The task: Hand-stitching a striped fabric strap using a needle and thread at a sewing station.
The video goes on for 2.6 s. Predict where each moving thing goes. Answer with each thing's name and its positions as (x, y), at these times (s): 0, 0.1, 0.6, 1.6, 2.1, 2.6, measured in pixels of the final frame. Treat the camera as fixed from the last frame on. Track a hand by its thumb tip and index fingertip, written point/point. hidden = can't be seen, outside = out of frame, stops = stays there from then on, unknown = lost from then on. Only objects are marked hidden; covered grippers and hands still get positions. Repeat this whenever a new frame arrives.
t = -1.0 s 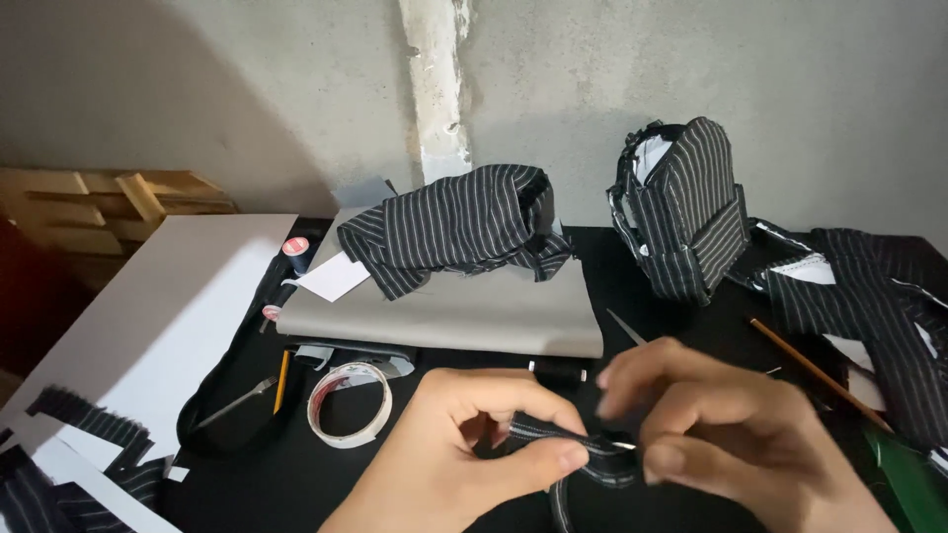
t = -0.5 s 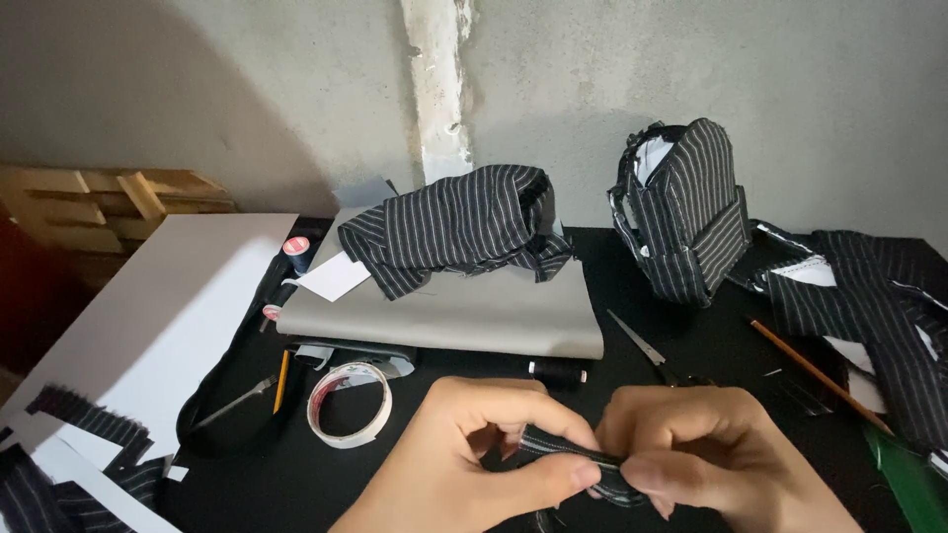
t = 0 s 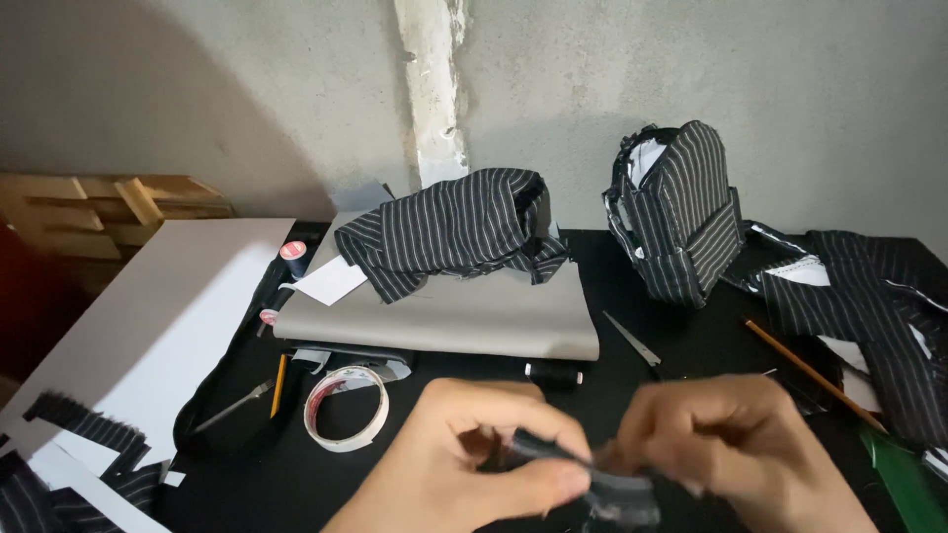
black pinstriped fabric strap: (598, 486) (590, 487) (582, 451) (574, 428) stops
sewing needle with thread: (600, 456) (599, 454) (595, 445) (595, 414) (590, 422) (579, 416)
left hand: (584, 476)/(591, 469) (575, 468)/(581, 465) (585, 453)/(590, 421) (584, 440)/(577, 423) (551, 421)/(559, 436) (555, 420)/(570, 433)
right hand: (643, 434)/(659, 488) (668, 416)/(687, 479) (620, 450)/(631, 504) (624, 424)/(600, 463) (616, 428)/(608, 476) (597, 428)/(594, 469)

